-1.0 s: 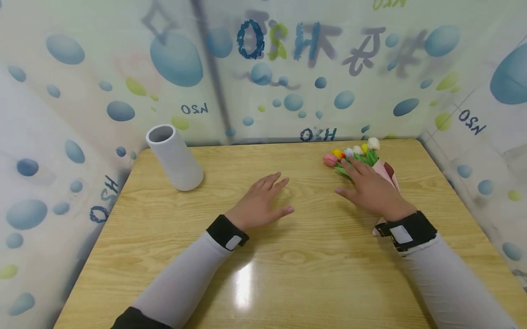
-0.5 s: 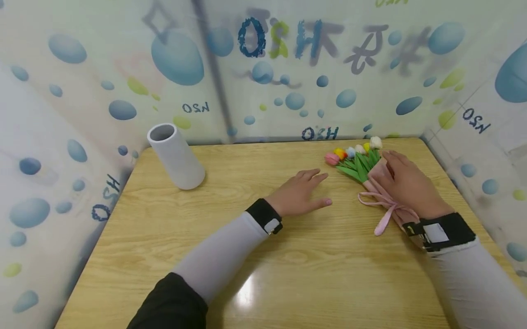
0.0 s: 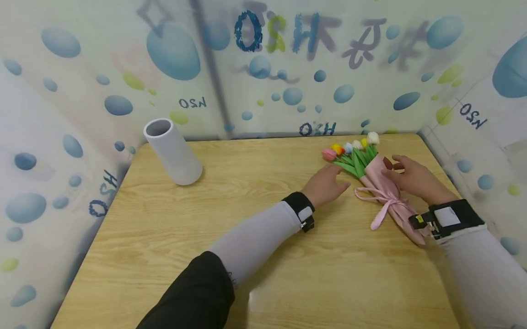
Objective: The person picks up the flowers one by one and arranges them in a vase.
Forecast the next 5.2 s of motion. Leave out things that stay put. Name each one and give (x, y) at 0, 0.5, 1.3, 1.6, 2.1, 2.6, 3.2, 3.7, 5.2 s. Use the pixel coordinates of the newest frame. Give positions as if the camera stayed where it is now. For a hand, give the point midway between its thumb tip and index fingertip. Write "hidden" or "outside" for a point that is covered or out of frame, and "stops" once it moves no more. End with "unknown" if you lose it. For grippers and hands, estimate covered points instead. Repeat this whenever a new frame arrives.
tulip bouquet in pink wrapping paper: (381, 179) (380, 179) (375, 179) (375, 179) (366, 180) (349, 181) (323, 181) (307, 182) (286, 183)
pink ribbon: (390, 201) (389, 200) (379, 203) (378, 203) (368, 204) (350, 205) (323, 204) (307, 206) (286, 206)
left hand: (341, 176) (352, 178) (354, 176) (357, 181) (349, 181) (332, 180) (309, 178) (292, 179) (271, 180)
right hand: (384, 163) (382, 169) (375, 175) (375, 175) (365, 175) (348, 178) (325, 180) (310, 182) (290, 181)

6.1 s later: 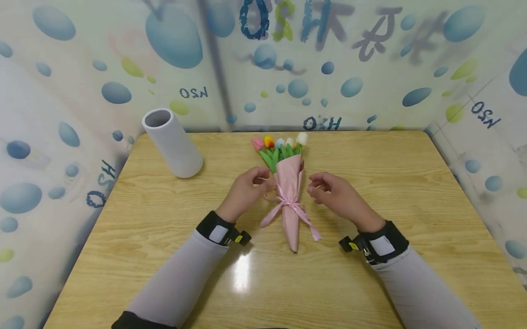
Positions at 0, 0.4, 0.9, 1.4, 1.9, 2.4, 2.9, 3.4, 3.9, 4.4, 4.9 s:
left hand: (268, 178) (273, 203) (277, 210) (280, 213) (278, 210) (278, 210) stops
right hand: (304, 185) (294, 209) (293, 214) (293, 215) (295, 214) (296, 214) (297, 215) (303, 217) (314, 221) (325, 225) (327, 225)

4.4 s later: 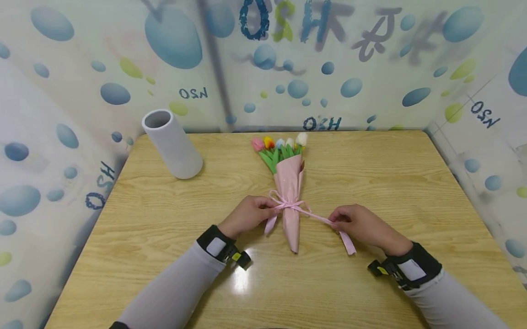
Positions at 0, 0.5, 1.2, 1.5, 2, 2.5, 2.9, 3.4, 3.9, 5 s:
right hand: (325, 225) (328, 226) (300, 215) (295, 216) (296, 214) (308, 218) (317, 222) (327, 226) (323, 225) (294, 217)

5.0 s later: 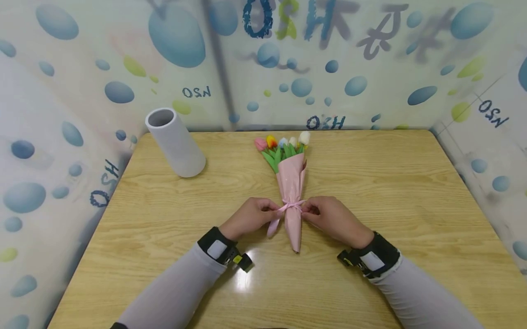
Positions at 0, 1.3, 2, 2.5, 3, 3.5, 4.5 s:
left hand: (278, 215) (276, 218) (268, 220) (258, 223) (248, 224) (246, 221) (274, 212)

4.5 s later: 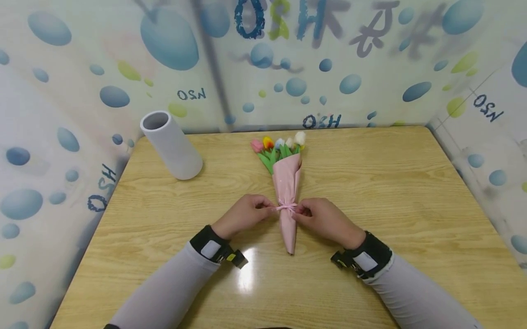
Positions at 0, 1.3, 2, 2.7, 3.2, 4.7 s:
left hand: (271, 212) (258, 218) (252, 218) (235, 214) (240, 203) (280, 203)
right hand: (292, 218) (296, 219) (313, 220) (334, 218) (334, 205) (290, 206)

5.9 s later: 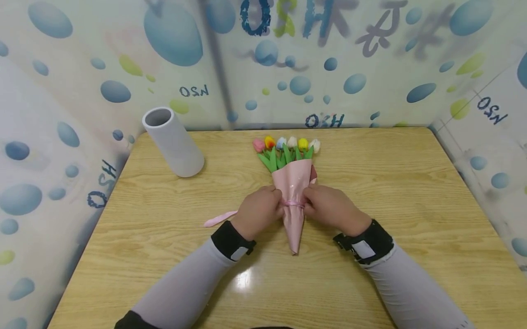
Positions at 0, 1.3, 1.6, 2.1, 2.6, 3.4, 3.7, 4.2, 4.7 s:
pink ribbon: (293, 205) (295, 205) (295, 207) (294, 209) (294, 208) (285, 211) (309, 214) stops
left hand: (274, 207) (277, 205) (282, 203) (284, 212) (267, 211) (204, 210) (188, 213) (174, 217) (179, 200)
right hand: (302, 206) (307, 205) (300, 208) (296, 213) (318, 210) (369, 214) (388, 218) (396, 223) (380, 207)

